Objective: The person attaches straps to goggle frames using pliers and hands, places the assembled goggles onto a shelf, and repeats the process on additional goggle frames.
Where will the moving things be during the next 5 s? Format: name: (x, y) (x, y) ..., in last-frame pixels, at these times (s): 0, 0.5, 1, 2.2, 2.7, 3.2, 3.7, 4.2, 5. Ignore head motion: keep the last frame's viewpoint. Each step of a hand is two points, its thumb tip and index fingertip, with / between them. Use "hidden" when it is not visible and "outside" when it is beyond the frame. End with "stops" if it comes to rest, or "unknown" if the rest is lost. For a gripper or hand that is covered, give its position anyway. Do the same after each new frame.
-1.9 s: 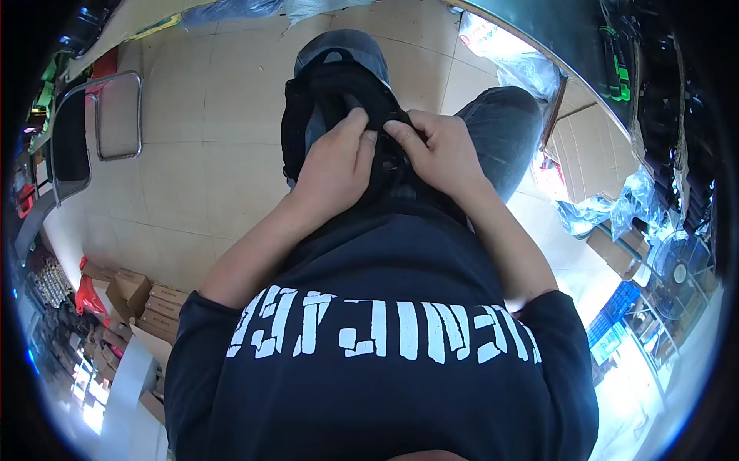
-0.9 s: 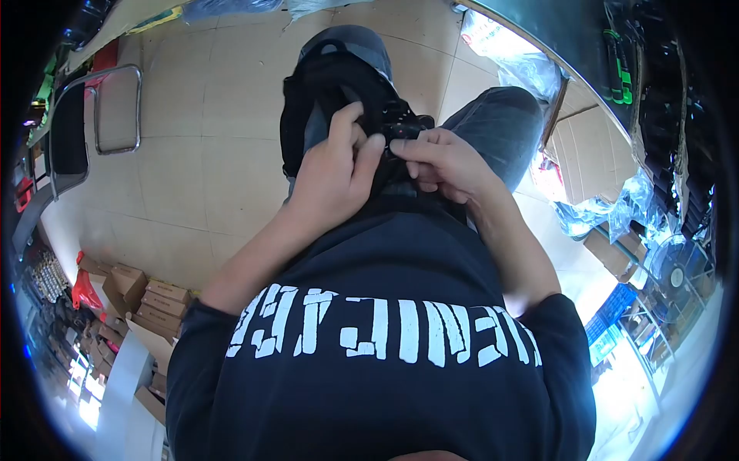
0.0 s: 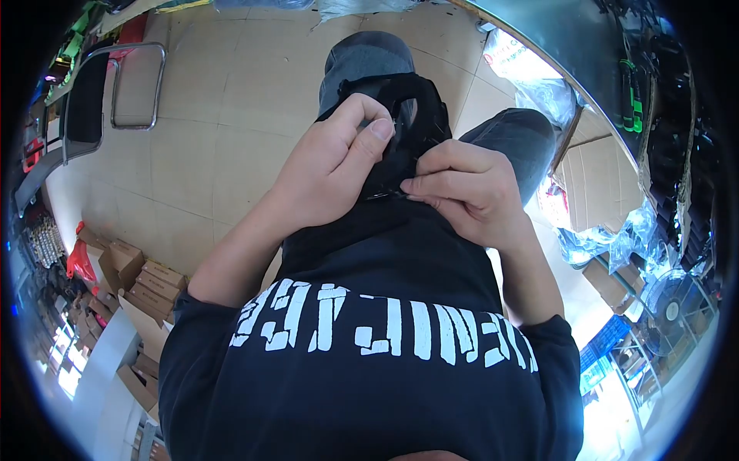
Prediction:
black goggles with clear lens and strap: (395, 133) (398, 123) (409, 104) (422, 165) (422, 166) (407, 198) (429, 189) (389, 137) (384, 130)
green and black needle-nose pliers: (630, 97) (630, 97) (630, 97) (630, 97) (630, 97) (630, 97) (630, 97) (628, 73) (457, 188)
left hand: (383, 126)/(385, 134) (390, 138)/(383, 138) (436, 172)/(436, 161) (425, 191)/(440, 121) (425, 188)/(433, 126) (433, 182)/(431, 158) (418, 180)/(424, 148) (335, 112)/(377, 97) (352, 118)/(371, 97)
right hand: (418, 194)/(415, 188) (424, 194)/(414, 188) (461, 95)/(468, 86) (462, 154)/(475, 145) (451, 152)/(465, 150) (418, 173)/(425, 164) (445, 170)/(437, 155) (617, 76)/(637, 74) (468, 225)/(451, 166)

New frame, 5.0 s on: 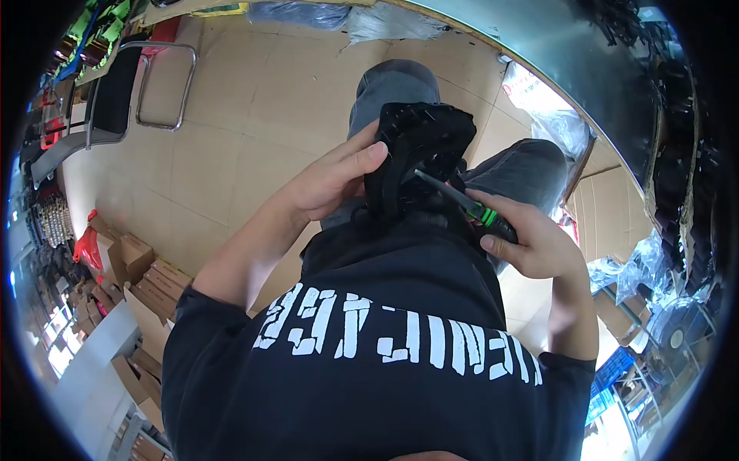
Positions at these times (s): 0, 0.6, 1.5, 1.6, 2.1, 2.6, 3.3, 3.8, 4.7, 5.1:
black goggles with clear lens and strap: (413, 152) (428, 162) (435, 168) (433, 169) (440, 171) (439, 170) (442, 171) (441, 170) (441, 176) (406, 119)
green and black needle-nose pliers: (476, 210) (455, 218) (457, 224) (455, 223) (453, 229) (456, 226) (464, 226) (462, 227) (460, 235) (463, 233)
left hand: (389, 138)/(402, 122) (407, 160)/(401, 133) (416, 154)/(410, 137) (420, 157)/(415, 137) (417, 159)/(428, 143) (415, 157)/(423, 140) (421, 159)/(424, 134) (420, 156)/(427, 138) (418, 151)/(434, 138) (331, 77)/(424, 86)
right hand: (484, 244)/(470, 189) (468, 249)/(457, 203) (470, 255)/(461, 210) (468, 254)/(457, 212) (467, 258)/(455, 224) (471, 256)/(455, 212) (476, 258)/(464, 220) (471, 256)/(459, 210) (476, 266)/(465, 230) (469, 277)/(456, 208)

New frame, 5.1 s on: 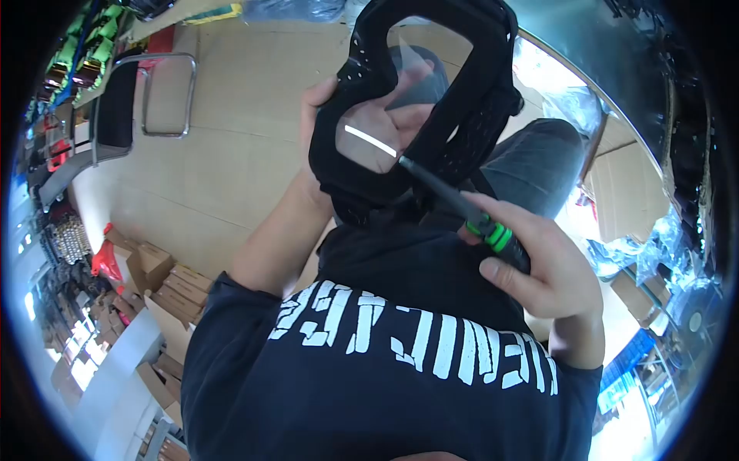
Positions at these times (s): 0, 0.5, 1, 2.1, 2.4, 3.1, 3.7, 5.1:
black goggles with clear lens and strap: (410, 106) (412, 103) (443, 110) (463, 164) (467, 168) (471, 162) (477, 138) (496, 197)
green and black needle-nose pliers: (480, 222) (464, 266) (495, 238) (486, 234) (488, 238) (485, 233) (569, 236) (570, 127)
left hand: (325, 69)/(425, 69) (342, 71)/(474, 113) (373, 88)/(443, 68) (445, 146)/(456, 123) (448, 150)/(458, 136) (442, 136)/(456, 135) (443, 138)/(445, 84) (478, 150)/(483, 129)
right hand: (488, 271)/(471, 198) (481, 300)/(460, 230) (502, 280)/(487, 207) (498, 268)/(482, 218) (499, 272)/(485, 223) (499, 264)/(483, 220) (575, 268)/(566, 216) (550, 161)/(560, 105)

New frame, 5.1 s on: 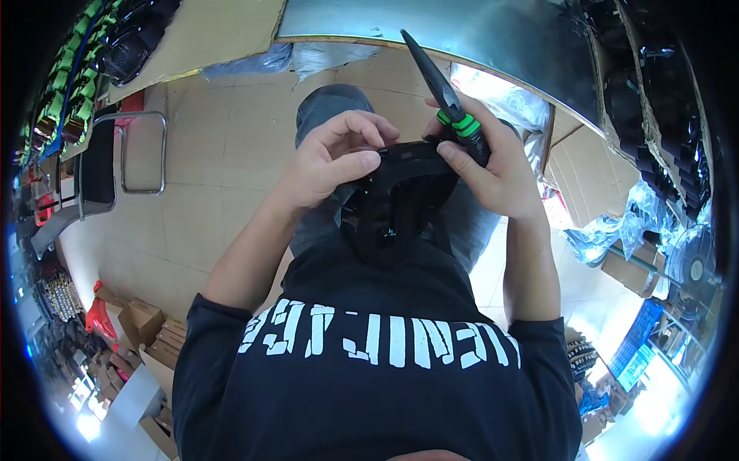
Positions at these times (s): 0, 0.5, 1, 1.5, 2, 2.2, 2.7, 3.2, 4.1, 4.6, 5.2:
black goggles with clear lens and strap: (398, 194) (393, 184) (346, 166) (358, 167) (369, 182) (370, 182) (369, 171) (375, 179) (382, 181) (315, 197) (315, 188)
green and black needle-nose pliers: (454, 112) (479, 100) (418, 210) (396, 211) (399, 236) (399, 235) (403, 224) (403, 234) (410, 237) (469, 195) (454, 195)
left hand: (374, 157)/(378, 139) (373, 163)/(409, 130) (316, 159)/(328, 121) (332, 185)/(343, 130) (344, 200)/(359, 149) (343, 198)/(359, 149) (344, 193)/(361, 137) (349, 193)/(367, 146) (361, 193)/(374, 142) (300, 123)/(367, 125) (290, 116)/(368, 105)
right hand: (444, 149)/(437, 97) (456, 141)/(457, 87) (427, 240)/(409, 185) (415, 237)/(400, 175) (422, 265)/(402, 213) (415, 266)/(400, 217) (422, 249)/(405, 186) (424, 261)/(407, 210) (425, 268)/(413, 214) (461, 247)/(449, 178) (449, 242)/(438, 175)

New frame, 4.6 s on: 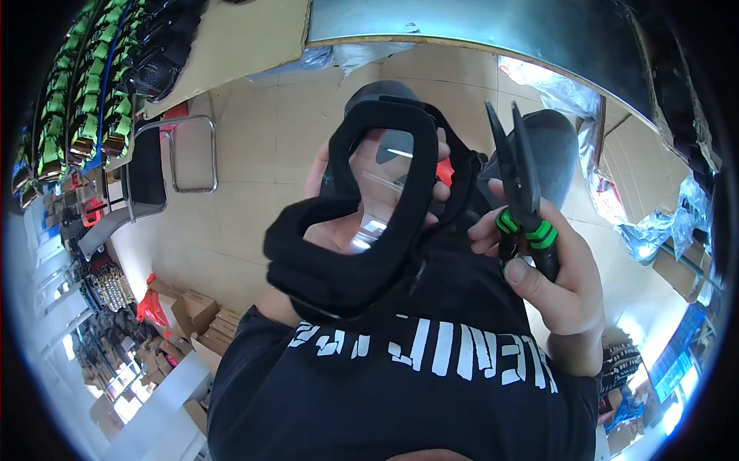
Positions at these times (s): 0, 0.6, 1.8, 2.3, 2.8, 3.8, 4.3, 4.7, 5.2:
black goggles with clear lens and strap: (364, 207) (362, 202) (401, 182) (408, 187) (409, 195) (411, 199) (416, 200) (413, 196) (376, 184)
green and black needle-nose pliers: (523, 210) (507, 208) (458, 223) (461, 239) (461, 248) (458, 249) (458, 251) (457, 246) (480, 217)
left hand: (343, 131)/(415, 129) (330, 128)/(412, 112) (372, 197)/(402, 131) (381, 210)/(408, 148) (392, 232)/(416, 153) (391, 221)/(422, 156) (396, 223)/(431, 164) (394, 210)/(425, 150) (318, 99)/(366, 74)
right hand: (512, 266)/(502, 190) (501, 259)/(491, 185) (474, 256)/(457, 191) (475, 272)/(459, 215) (474, 279)/(459, 225) (482, 271)/(466, 205) (482, 281)/(462, 223) (475, 279)/(460, 231) (478, 268)/(468, 194)

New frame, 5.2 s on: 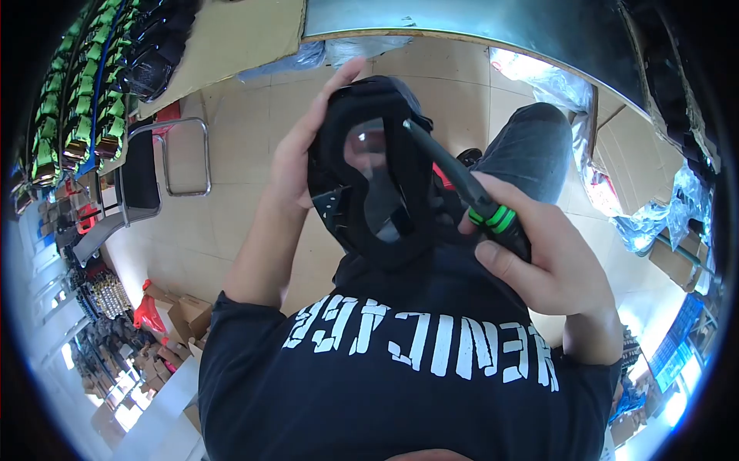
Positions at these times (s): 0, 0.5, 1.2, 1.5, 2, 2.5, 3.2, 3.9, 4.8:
black goggles with clear lens and strap: (375, 175) (364, 203) (396, 237) (387, 240) (383, 228) (384, 229) (395, 239) (394, 226) (378, 240)
green and black needle-nose pliers: (482, 204) (476, 187) (428, 219) (420, 221) (432, 223) (435, 221) (434, 226) (402, 211) (544, 133)
left hand: (316, 90)/(363, 67) (351, 121)/(412, 100) (346, 126)/(401, 129) (331, 113)/(379, 139) (321, 113)/(366, 140) (318, 116)/(361, 141) (337, 119)/(373, 151) (346, 99)/(396, 126) (339, 105)/(413, 100)
right hand: (482, 256)/(468, 182) (514, 249)/(484, 164) (470, 269)/(454, 218) (463, 277)/(447, 237) (465, 292)/(446, 255) (470, 289)/(450, 248) (470, 284)/(438, 234) (452, 261)/(441, 226) (572, 186)/(553, 116)

